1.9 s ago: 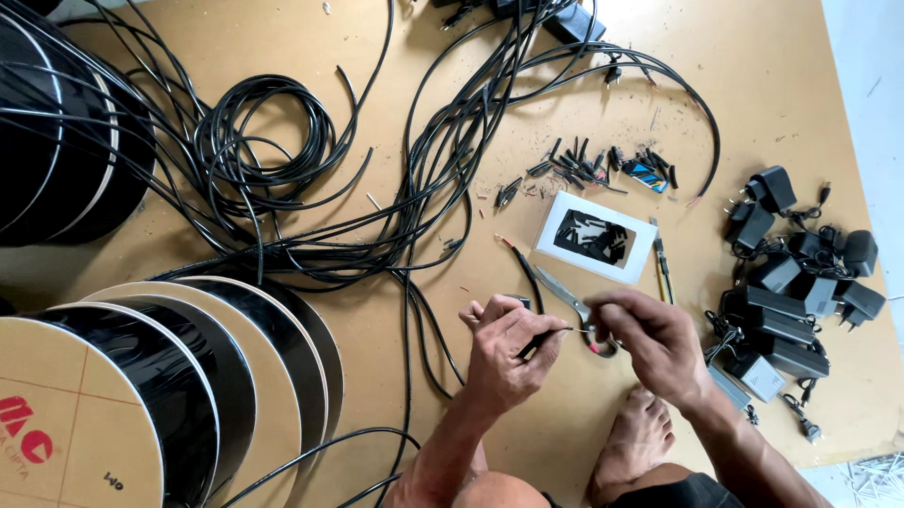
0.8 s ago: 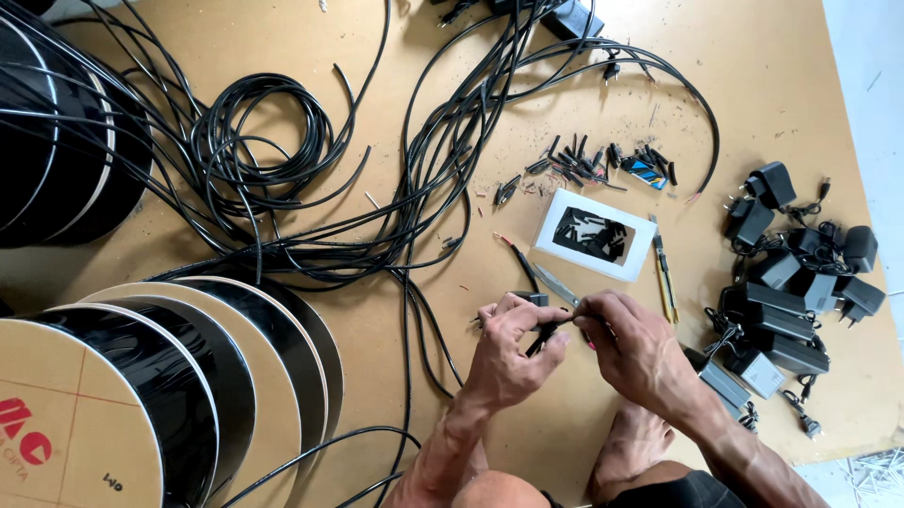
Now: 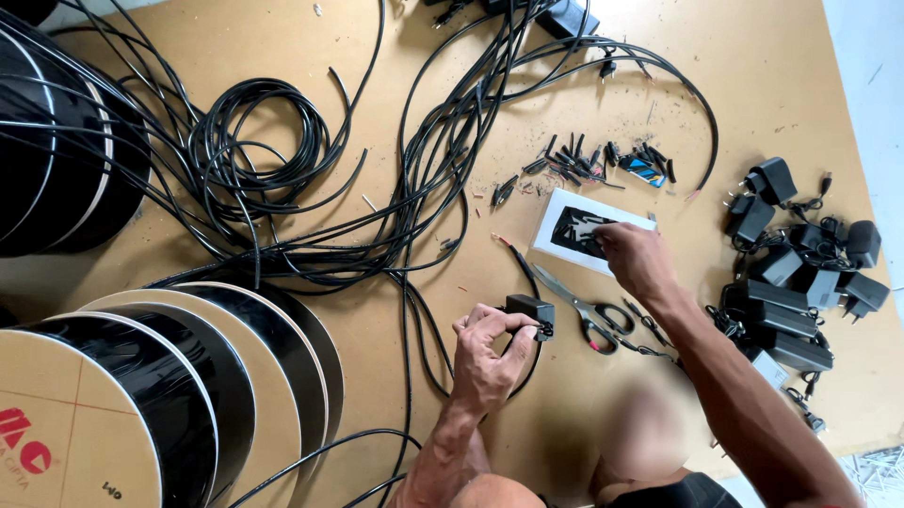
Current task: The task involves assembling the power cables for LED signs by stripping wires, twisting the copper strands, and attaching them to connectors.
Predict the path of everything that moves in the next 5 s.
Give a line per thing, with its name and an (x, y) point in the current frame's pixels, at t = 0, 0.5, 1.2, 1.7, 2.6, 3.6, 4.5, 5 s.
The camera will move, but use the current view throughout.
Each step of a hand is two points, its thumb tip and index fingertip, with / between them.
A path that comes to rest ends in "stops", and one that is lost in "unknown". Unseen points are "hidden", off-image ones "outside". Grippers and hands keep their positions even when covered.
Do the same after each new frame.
black power cord: (531, 358) (533, 358) (533, 359) (532, 357) (529, 357) (519, 339) (531, 342) (528, 328)
black heat-shrink sleeve: hidden hidden hidden hidden (556, 321) (557, 326) (558, 335) (562, 303)
left hand: (531, 330)/(538, 327) (526, 328)/(532, 324) (523, 327)/(529, 323) (521, 324)/(527, 320) (537, 326)/(543, 321) (554, 330)/(558, 320) (563, 343)/(548, 303) (555, 328)/(549, 313)
right hand: (602, 238)/(593, 232) (589, 238)/(578, 241) (584, 237)/(575, 240) (585, 234)/(577, 227) (557, 325)/(553, 315) (573, 323)/(561, 324) (575, 330)/(557, 331) (573, 318)/(566, 295)

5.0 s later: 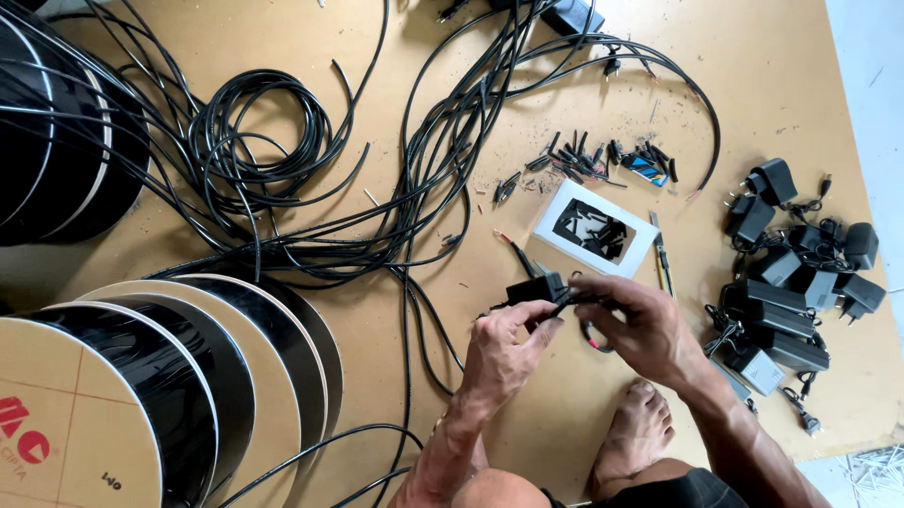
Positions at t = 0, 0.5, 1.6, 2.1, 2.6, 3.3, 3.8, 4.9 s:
black power adapter: (537, 291) (535, 290) (533, 289) (517, 272) (532, 267) (553, 261) (568, 257) (570, 258)
black power cord: (534, 323) (526, 328) (515, 329) (498, 348) (514, 336) (551, 295) (553, 277) (554, 282)
blue lighter: (646, 169) (646, 169) (646, 169) (646, 169) (661, 158) (724, 179) (679, 254) (655, 250)
black heat-shrink sleeve: (568, 299) (566, 301) (561, 301) (528, 296) (553, 274) (588, 243) (600, 260) (602, 263)
left hand: (561, 324)/(555, 308) (558, 314)/(561, 307) (544, 319)/(550, 312) (513, 313)/(518, 299) (527, 301)/(528, 290) (572, 257)/(574, 245) (585, 279)/(582, 269) (591, 284)/(584, 274)
right hand: (579, 314)/(572, 291) (585, 306)/(570, 305) (588, 310)/(579, 305) (670, 302)/(663, 294) (645, 176)/(640, 167) (640, 222)/(642, 191) (617, 263)/(615, 285) (613, 262)/(603, 283)

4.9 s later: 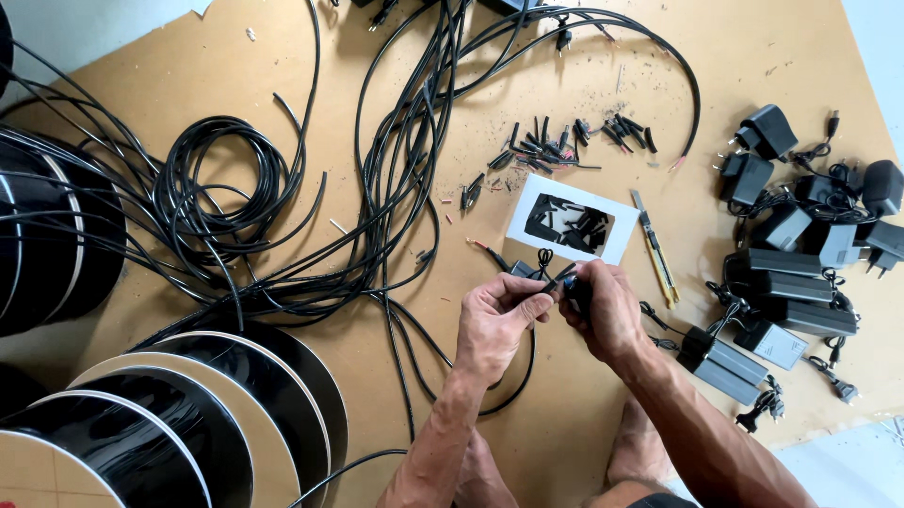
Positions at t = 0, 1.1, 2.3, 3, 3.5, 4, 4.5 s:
black heat-shrink sleeve: (561, 274) (560, 283) (560, 285) (557, 290) (555, 293) (554, 295) (549, 298)
right hand: (574, 271)/(566, 294) (569, 273)/(562, 294) (574, 270)/(564, 292) (574, 270)/(566, 295) (574, 276)/(566, 297) (567, 290)/(562, 307) (569, 282)/(559, 303)

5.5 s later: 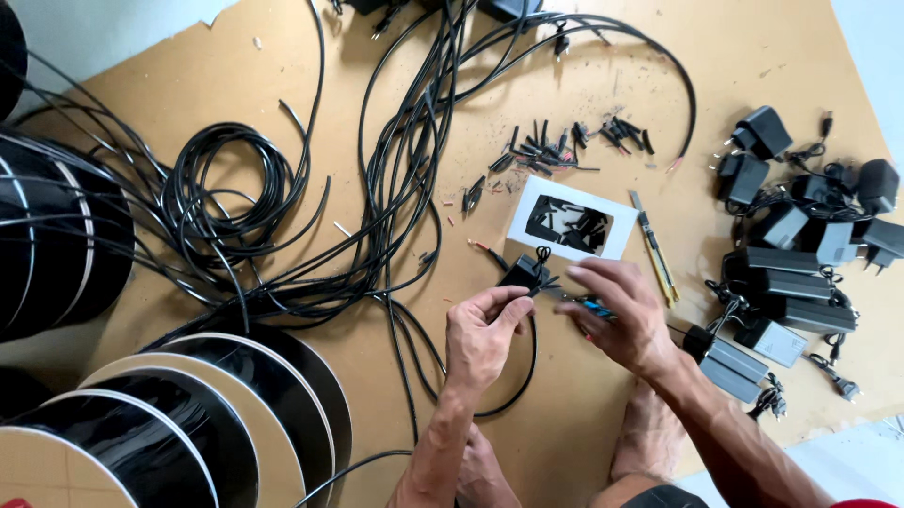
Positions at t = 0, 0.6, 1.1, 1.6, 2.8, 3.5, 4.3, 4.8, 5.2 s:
black power adapter: (524, 275) (520, 277) (505, 274) (514, 284) (538, 317) (538, 304) (536, 309) (543, 313) (546, 313)
black power cord: (497, 310) (496, 311) (485, 344) (481, 342) (501, 327) (507, 337) (513, 331) (527, 336) (531, 338)
blue lighter: (592, 306) (581, 305) (571, 305) hidden (596, 319) (581, 338) (596, 328) stops
black heat-shrink sleeve: (548, 284) (536, 284) (525, 285) hidden hidden hidden hidden hidden hidden
left hand: (532, 301)/(532, 293) (528, 303)/(532, 298) (502, 308)/(509, 299) (497, 344)/(489, 320) (495, 334)/(501, 325) (523, 335)/(528, 327) (510, 333)/(519, 327) (528, 337)/(537, 331) (541, 339)/(548, 335)
right hand: (566, 296)/(575, 266) (549, 301)/(555, 254) (527, 298)/(534, 269) (526, 312)/(521, 301) (564, 325)/(555, 318) (541, 338)/(529, 325) (563, 329)/(553, 331) (570, 336)/(563, 340) (565, 340)/(562, 339)

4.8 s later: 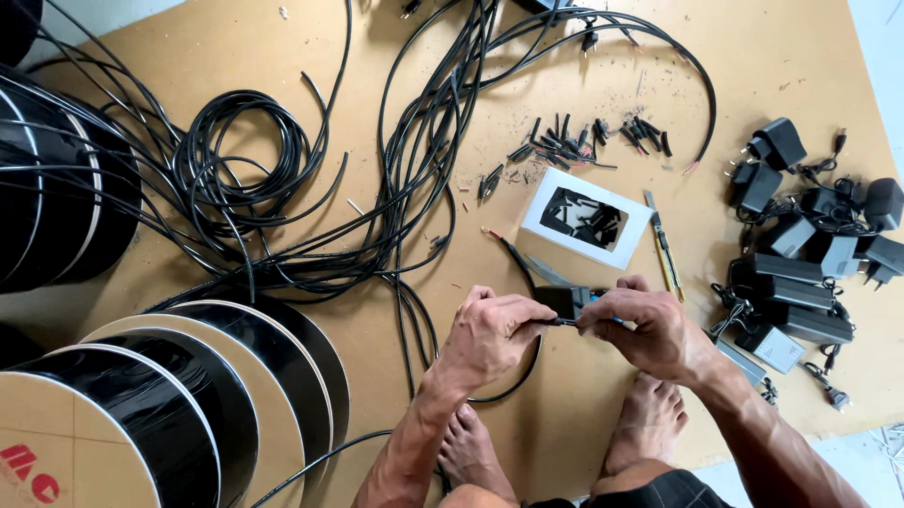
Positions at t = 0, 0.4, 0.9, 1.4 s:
black power cord: (544, 322) (546, 324) (545, 326) (521, 322)
left hand: (544, 323)/(554, 317) (557, 326)/(564, 322) (565, 328)/(572, 320) (543, 326)/(545, 306)
right hand: (586, 325)/(579, 328) (580, 328)/(578, 327) (583, 328)/(577, 326) (570, 323)/(562, 311)

